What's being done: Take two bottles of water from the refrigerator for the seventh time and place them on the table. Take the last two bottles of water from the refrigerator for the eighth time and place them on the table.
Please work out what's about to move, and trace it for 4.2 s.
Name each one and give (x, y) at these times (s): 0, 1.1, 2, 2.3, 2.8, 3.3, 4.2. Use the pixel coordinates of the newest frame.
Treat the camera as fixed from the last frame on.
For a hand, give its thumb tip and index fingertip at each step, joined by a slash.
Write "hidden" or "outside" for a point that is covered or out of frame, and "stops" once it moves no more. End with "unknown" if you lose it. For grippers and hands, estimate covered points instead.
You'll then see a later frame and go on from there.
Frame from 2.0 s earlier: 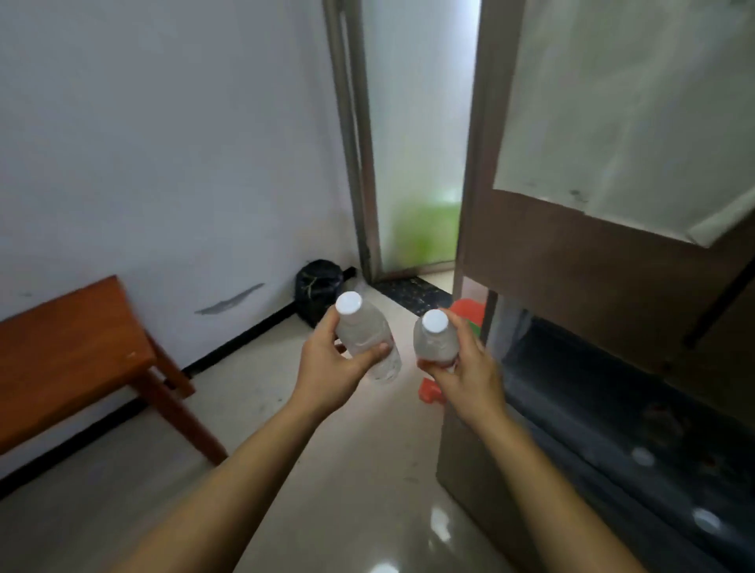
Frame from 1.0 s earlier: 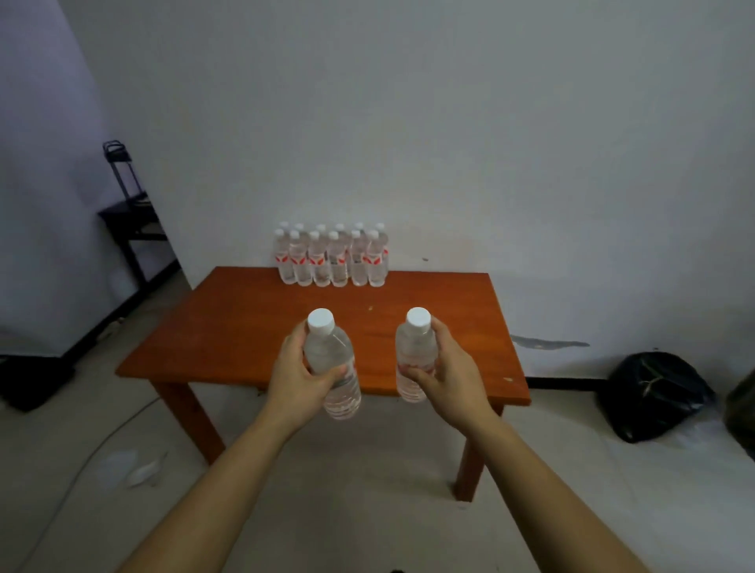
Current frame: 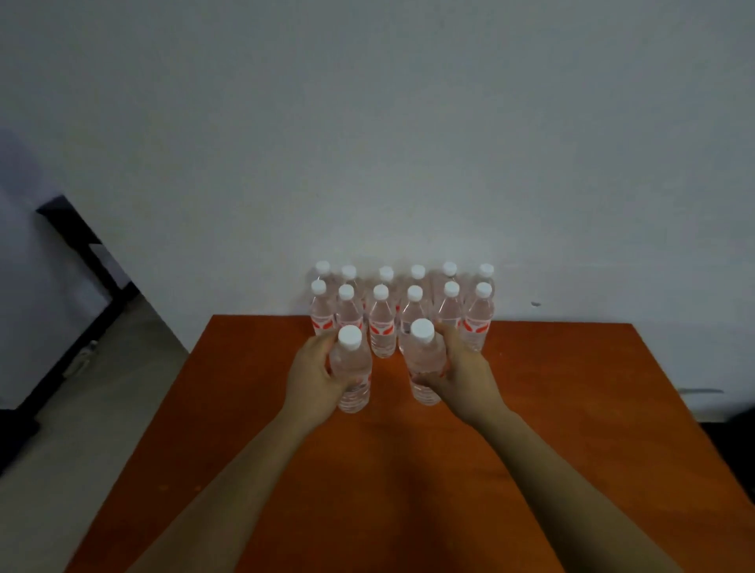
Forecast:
clear water bottle with white cap: (352, 369) (315, 332) (321, 344) hidden hidden hidden hidden
clear water bottle with white cap: (425, 362) (332, 319) (343, 337) hidden hidden hidden hidden
left hand: (364, 377)/(348, 329) (323, 337)/(319, 309) (486, 219)/(481, 173) (733, 350)/(741, 274) unknown
right hand: (410, 379)/(429, 323) (341, 349)/(356, 308) (589, 259)/(650, 226) outside unknown

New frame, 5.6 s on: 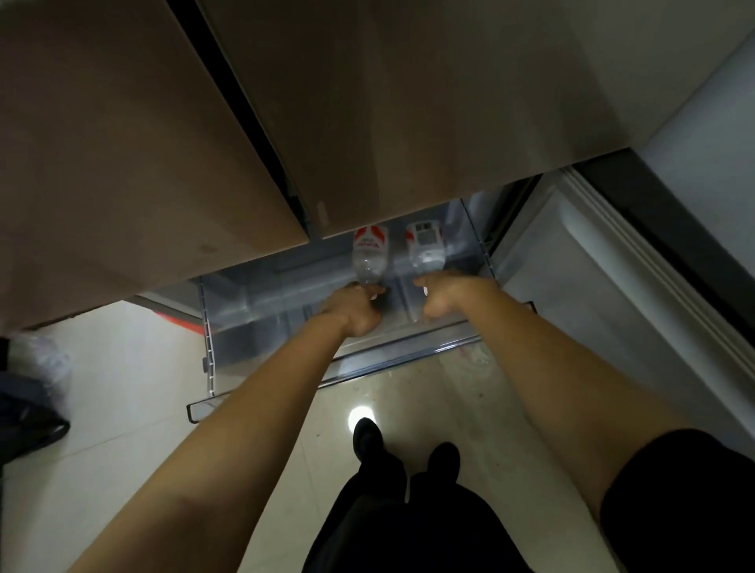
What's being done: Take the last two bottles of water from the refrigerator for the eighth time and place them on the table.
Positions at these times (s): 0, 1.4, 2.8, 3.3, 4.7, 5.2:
clear water bottle with white cap: (370, 254) (318, 323) hidden hidden hidden hidden
clear water bottle with white cap: (425, 249) (425, 290) hidden hidden hidden hidden
left hand: (385, 301)/(387, 285) (354, 335)/(304, 293) unknown
right hand: (428, 315)/(420, 284) (412, 324)/(419, 262) unknown

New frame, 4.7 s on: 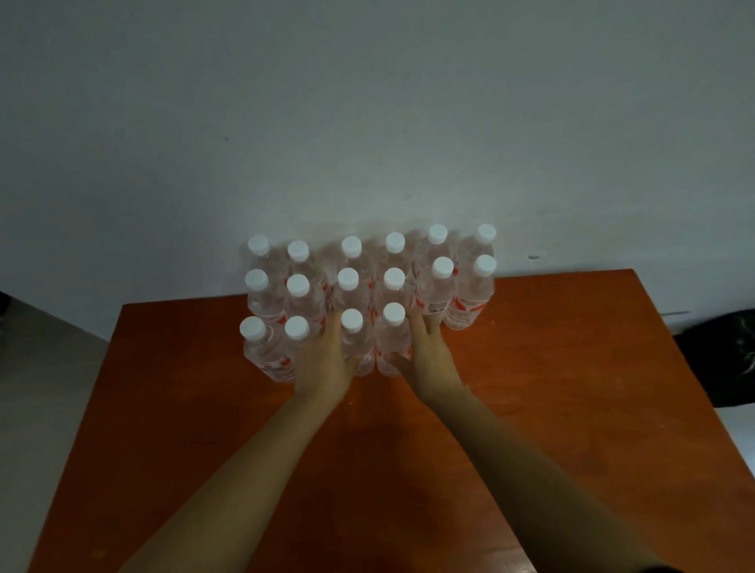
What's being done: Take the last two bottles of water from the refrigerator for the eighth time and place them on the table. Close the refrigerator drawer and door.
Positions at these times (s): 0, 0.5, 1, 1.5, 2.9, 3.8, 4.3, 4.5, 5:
clear water bottle with white cap: (356, 341) (388, 392) (388, 392) hidden hidden hidden hidden hidden hidden
clear water bottle with white cap: (393, 338) (424, 381) (424, 381) hidden hidden hidden hidden hidden hidden
left hand: (366, 346)/(343, 302) (410, 247)/(380, 205) outside unknown
right hand: (388, 357)/(401, 310) (524, 264)/(526, 224) outside unknown

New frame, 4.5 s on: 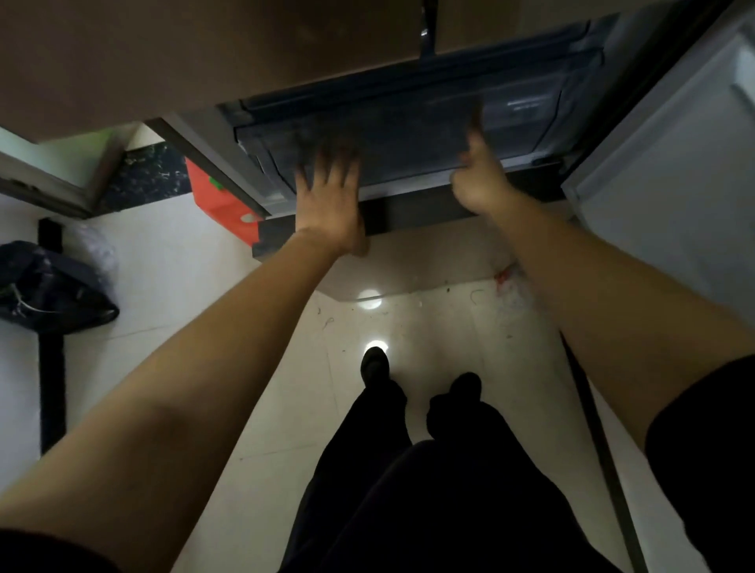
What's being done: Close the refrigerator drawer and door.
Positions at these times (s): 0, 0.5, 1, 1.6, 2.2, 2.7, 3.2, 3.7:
clear plastic refrigerator drawer: (413, 128) (413, 115) (376, 107) (376, 107) (376, 107) (376, 107) (376, 107) hidden
refrigerator door with white lining: (684, 177) (684, 177) outside outside outside (441, 423) (368, 302) (429, 171)
left hand: (360, 221)/(354, 149) (358, 197)/(354, 132) (652, 192)/(667, 119) outside outside (303, 530)/(309, 451) (170, 342)/(92, 278) (157, 192)/(81, 157)
right hand: (459, 174)/(475, 108) (467, 152)/(485, 96) outside outside outside (447, 423)/(525, 371) (309, 315)/(362, 253) (344, 231)/(345, 158)

